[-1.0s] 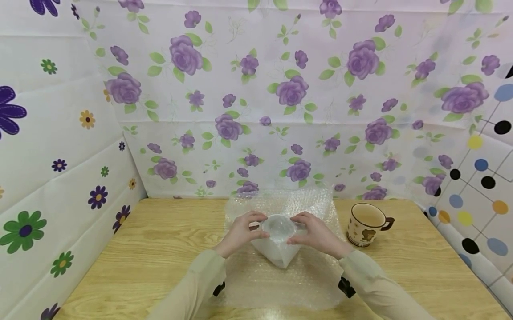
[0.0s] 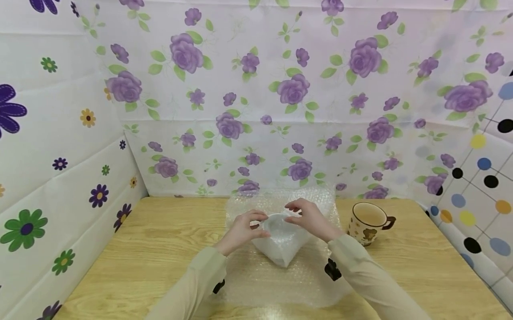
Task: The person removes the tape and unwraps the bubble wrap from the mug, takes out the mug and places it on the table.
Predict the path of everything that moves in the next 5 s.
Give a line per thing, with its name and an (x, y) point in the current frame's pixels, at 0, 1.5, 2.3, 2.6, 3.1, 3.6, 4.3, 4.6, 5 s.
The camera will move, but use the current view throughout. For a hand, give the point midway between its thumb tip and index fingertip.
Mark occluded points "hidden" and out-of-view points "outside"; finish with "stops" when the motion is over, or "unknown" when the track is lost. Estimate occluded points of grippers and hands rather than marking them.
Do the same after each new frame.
clear bubble wrap sheet: (282, 244) (286, 244) (295, 244) stops
right hand: (282, 212) (305, 218) (324, 234) (331, 243) (338, 261) (331, 247) (297, 223) (284, 215) (284, 214)

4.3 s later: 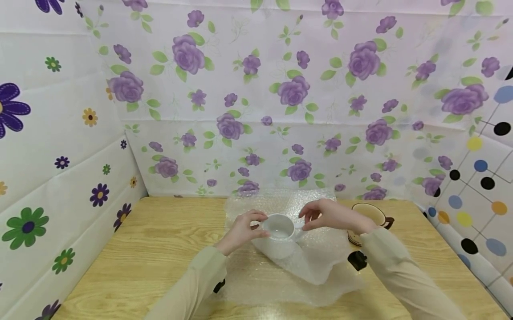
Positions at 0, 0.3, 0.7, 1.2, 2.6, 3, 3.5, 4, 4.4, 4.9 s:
clear bubble wrap sheet: (296, 248) (295, 248) (294, 247) (294, 248) (293, 250) (291, 249) (287, 249) stops
left hand: (266, 224) (265, 224) (266, 224) (266, 225) (264, 223) (257, 225) (248, 236) (243, 246) (237, 248) (231, 246)
right hand: (297, 223) (284, 215) (283, 214) (286, 220) stops

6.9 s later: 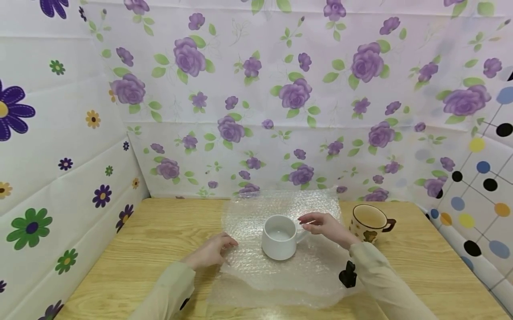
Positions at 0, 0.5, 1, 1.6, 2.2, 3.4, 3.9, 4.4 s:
white ceramic mug: (280, 237) (280, 237) (280, 237) (280, 238) (286, 239) (347, 247) (369, 255) (379, 259)
right hand: (297, 221) (297, 224) (295, 227) (298, 230) (307, 231) (368, 239) (389, 246) (399, 250)

